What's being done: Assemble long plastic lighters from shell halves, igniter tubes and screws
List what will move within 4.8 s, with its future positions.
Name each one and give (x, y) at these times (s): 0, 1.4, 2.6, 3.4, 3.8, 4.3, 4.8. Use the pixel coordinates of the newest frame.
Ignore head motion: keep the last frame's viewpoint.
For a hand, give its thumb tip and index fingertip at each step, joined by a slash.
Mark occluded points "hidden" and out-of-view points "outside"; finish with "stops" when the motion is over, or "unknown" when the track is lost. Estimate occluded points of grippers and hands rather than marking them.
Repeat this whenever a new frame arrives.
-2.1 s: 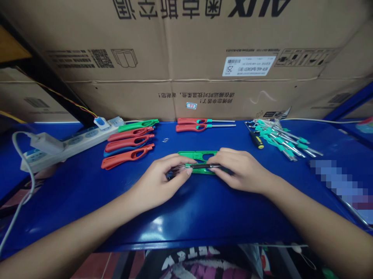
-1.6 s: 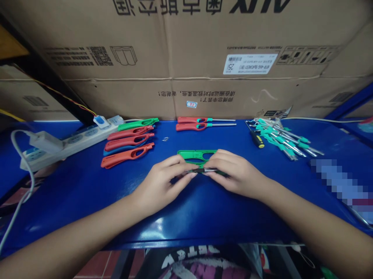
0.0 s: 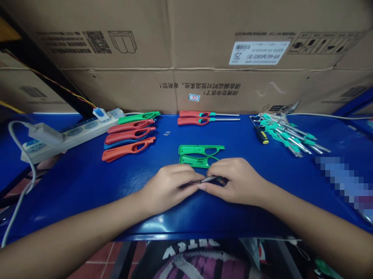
green lighter shell half: (197, 162) (209, 163) (199, 160) (199, 160) (199, 160) (199, 160) (206, 164)
metal igniter tube with teal collar and wires: (212, 179) (229, 162) (212, 170) (210, 171) (211, 172) (222, 166) (231, 153)
small black piezo igniter: (189, 184) (195, 159) (200, 169) (187, 173) (186, 175) (193, 165) (199, 157)
left hand: (202, 185)/(207, 180) (199, 161)/(203, 157) (201, 175)/(208, 167) (203, 175)/(205, 173) (204, 178)/(205, 176) (196, 159)/(202, 158) (190, 167)/(201, 156)
right hand: (201, 185)/(212, 186) (228, 163)/(231, 168) (207, 168)/(214, 179) (206, 173)/(204, 178) (206, 175)/(207, 182) (215, 169)/(220, 174) (228, 155)/(237, 159)

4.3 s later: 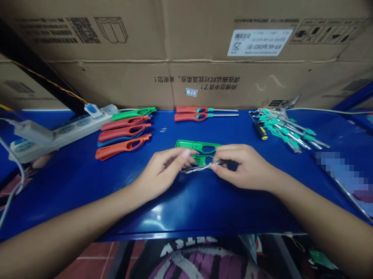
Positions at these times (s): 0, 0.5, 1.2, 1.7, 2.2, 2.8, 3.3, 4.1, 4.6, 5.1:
green lighter shell half: (199, 160) (203, 161) (198, 166) (197, 169) (201, 170) (201, 171) (201, 170) (200, 170) (197, 166) (198, 166)
metal igniter tube with teal collar and wires: (219, 164) (229, 150) (224, 162) (223, 166) (226, 159) (226, 160) (226, 160) (226, 161) (217, 165) (219, 164)
small black piezo igniter: (190, 163) (196, 154) (196, 162) (196, 162) (196, 162) (196, 164) (195, 164) (195, 164) (195, 162) (195, 160)
left hand: (192, 156)/(199, 155) (187, 165)/(198, 153) (185, 170)/(197, 159) (185, 172)/(199, 161) (184, 172)/(199, 161) (185, 172)/(199, 162) (184, 172)/(199, 162) (185, 173)/(200, 165) (179, 171)/(196, 163) (180, 169)/(196, 162)
right hand: (212, 166)/(218, 171) (226, 152)/(235, 156) (220, 166)/(228, 167) (219, 169)/(228, 170) (222, 163)/(230, 163) (222, 164)/(231, 166) (223, 163)/(233, 165) (221, 165)/(233, 168) (220, 165)/(227, 168) (222, 163)/(225, 166)

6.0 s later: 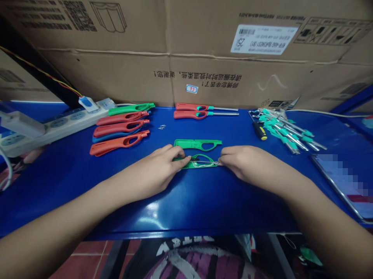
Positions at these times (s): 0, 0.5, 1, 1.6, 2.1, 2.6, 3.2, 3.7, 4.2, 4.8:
metal igniter tube with teal collar and wires: (218, 164) (216, 162) (218, 162) (210, 164) (218, 162) (220, 162) (240, 165) stops
small black piezo igniter: (194, 160) (194, 160) hidden hidden hidden hidden (202, 159) stops
teal plastic trigger: hidden hidden hidden hidden hidden hidden hidden hidden (264, 119) (271, 115)
left hand: (176, 167)/(193, 160) (179, 168)/(194, 161) (178, 171)/(199, 165) (175, 174)/(196, 167) (175, 173)/(197, 168) (175, 171)/(197, 166) (176, 168)/(197, 166) (187, 170)/(198, 164) stops
right hand: (224, 163)/(225, 170) (216, 163)/(210, 162) (213, 167)/(213, 169) (211, 168)/(208, 168) (219, 159)/(213, 159) (220, 162)/(225, 165) (233, 140)/(233, 141) (269, 124)/(264, 122) (262, 122)/(259, 118) (268, 117)/(265, 113)

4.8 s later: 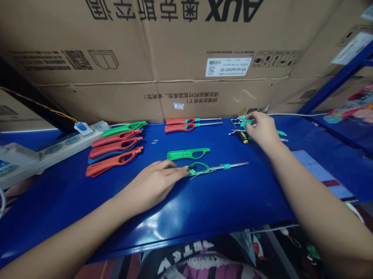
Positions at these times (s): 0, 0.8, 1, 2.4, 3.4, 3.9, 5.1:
green lighter shell half: (191, 170) (187, 172) (187, 172) (187, 172) (184, 173) (186, 176) (181, 178)
metal igniter tube with teal collar and wires: (226, 167) (226, 167) (226, 167) (226, 167) (226, 167) (208, 171) hidden
small black piezo igniter: (191, 167) (191, 167) (191, 167) (191, 167) (183, 170) (183, 169) hidden
teal plastic trigger: (248, 122) (218, 146) (218, 146) (218, 143) (217, 138) (195, 167) (192, 175)
right hand: (246, 123)/(243, 121) (228, 140)/(216, 139) (238, 139)/(229, 130) (221, 146)/(220, 145) (222, 142)/(221, 143) (208, 165)/(203, 169) (202, 178)/(202, 181)

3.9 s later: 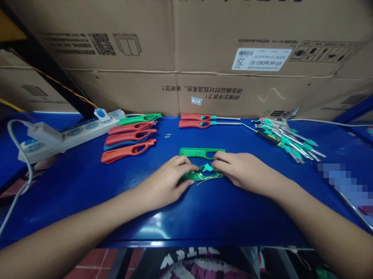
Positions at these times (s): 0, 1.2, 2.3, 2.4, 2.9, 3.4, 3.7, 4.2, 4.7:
green lighter shell half: (198, 176) (193, 177) (197, 175) (197, 175) (204, 172) (208, 172) (206, 174) (209, 177) (209, 177)
metal igniter tube with teal collar and wires: (224, 174) hidden (229, 175) (229, 175) (238, 174) (247, 172) stops
teal plastic trigger: (207, 167) (204, 175) (203, 175) (204, 175) (212, 172) (215, 176) stops
left hand: (192, 180)/(201, 172) (193, 182)/(201, 175) (200, 177)/(200, 175) (200, 177)/(199, 175) (199, 182)/(203, 166) (193, 181)/(206, 170) (190, 180)/(205, 170) (197, 179)/(198, 180) (198, 180)/(194, 181)
right hand: (223, 167)/(216, 170) (215, 180)/(214, 183) (206, 181)/(204, 172) (206, 181)/(204, 171) (215, 176)/(212, 167) (252, 126)/(253, 131) (285, 125)/(286, 121) (280, 127)/(272, 126) (290, 117)/(283, 118)

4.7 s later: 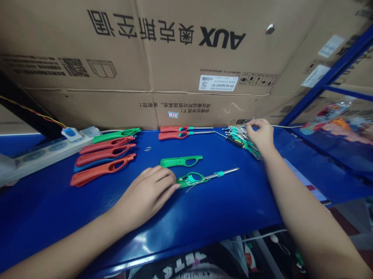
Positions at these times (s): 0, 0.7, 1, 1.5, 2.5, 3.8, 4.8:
metal igniter tube with teal collar and wires: (220, 174) (220, 174) (210, 175) (211, 171) hidden hidden hidden
small silver metal part: (254, 119) (182, 177) (176, 171) (178, 172) (182, 183) stops
left hand: (178, 187)/(175, 189) (184, 184)/(186, 174) (178, 178)/(179, 174) (180, 179)/(181, 179) (179, 187)/(186, 183) (178, 183)/(187, 180) (180, 185)/(189, 182)
right hand: (247, 125)/(243, 126) (187, 182)/(184, 188) (199, 183)/(190, 183) (196, 189)/(195, 191) (189, 182)/(190, 186) stops

